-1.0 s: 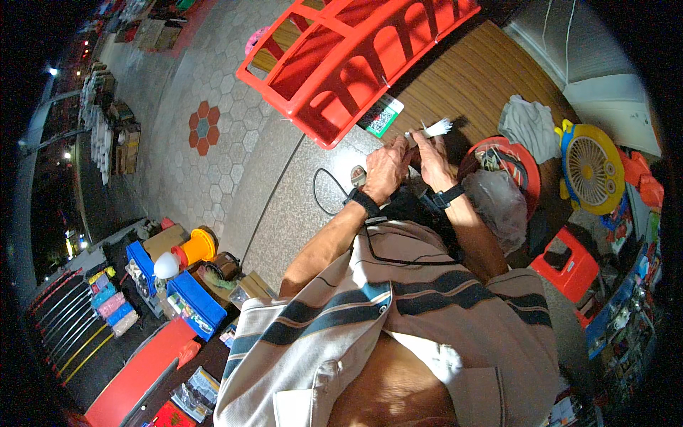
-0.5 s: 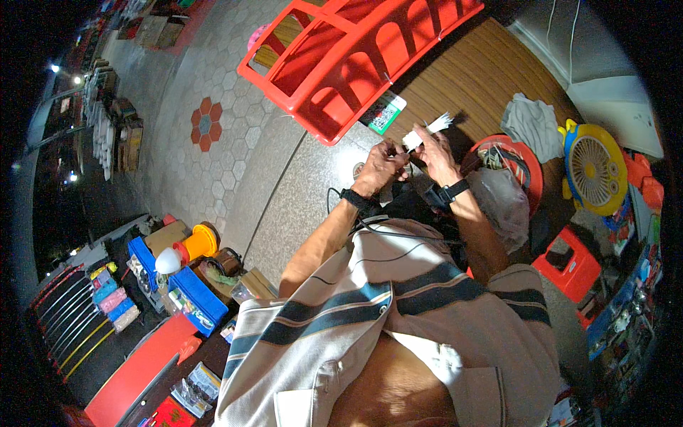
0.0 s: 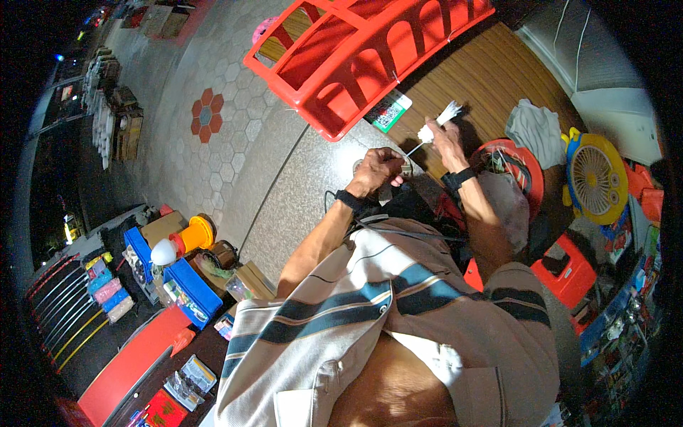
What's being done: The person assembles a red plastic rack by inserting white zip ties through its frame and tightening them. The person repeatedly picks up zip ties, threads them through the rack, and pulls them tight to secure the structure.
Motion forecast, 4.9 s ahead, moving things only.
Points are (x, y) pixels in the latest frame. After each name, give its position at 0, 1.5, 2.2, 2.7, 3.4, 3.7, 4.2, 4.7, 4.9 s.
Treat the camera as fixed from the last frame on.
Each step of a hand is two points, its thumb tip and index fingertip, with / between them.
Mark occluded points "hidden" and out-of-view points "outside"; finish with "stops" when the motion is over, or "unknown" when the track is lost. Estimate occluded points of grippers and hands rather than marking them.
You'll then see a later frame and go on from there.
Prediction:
single white zip tie: (411, 153) (371, 158) (356, 147) (356, 139) stops
left hand: (402, 161)/(402, 163) (377, 162)/(376, 160) (357, 153)/(361, 152) (353, 143)/(358, 142) (355, 143)/(360, 139) (355, 143)/(360, 141) (355, 151)/(361, 148) (358, 145)/(366, 147) (358, 144)/(366, 146)
right hand: (425, 120)/(431, 125) (372, 150)/(369, 147) (362, 145)/(360, 142) (367, 141)/(367, 137) (368, 141)/(367, 137) (367, 140)/(367, 136) (357, 142)/(359, 144) stops

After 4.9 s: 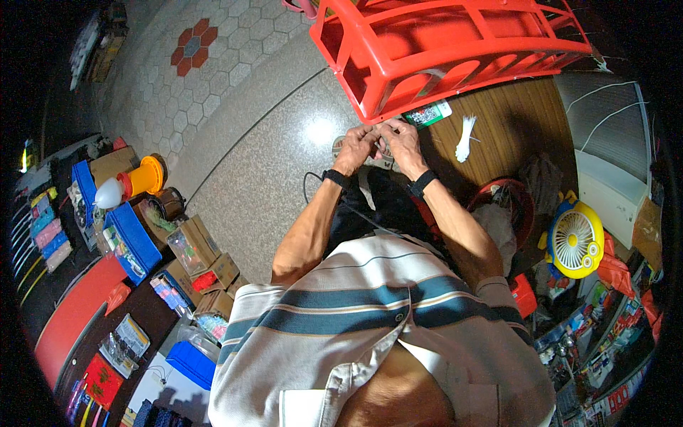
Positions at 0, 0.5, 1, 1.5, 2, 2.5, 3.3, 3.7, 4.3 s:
right hand: (379, 126)/(377, 133) (380, 126)/(375, 129) (381, 126)/(376, 132) (384, 123)/(379, 129) (392, 112)/(385, 128) (384, 116)/(383, 125) (388, 128)/(385, 132) stops

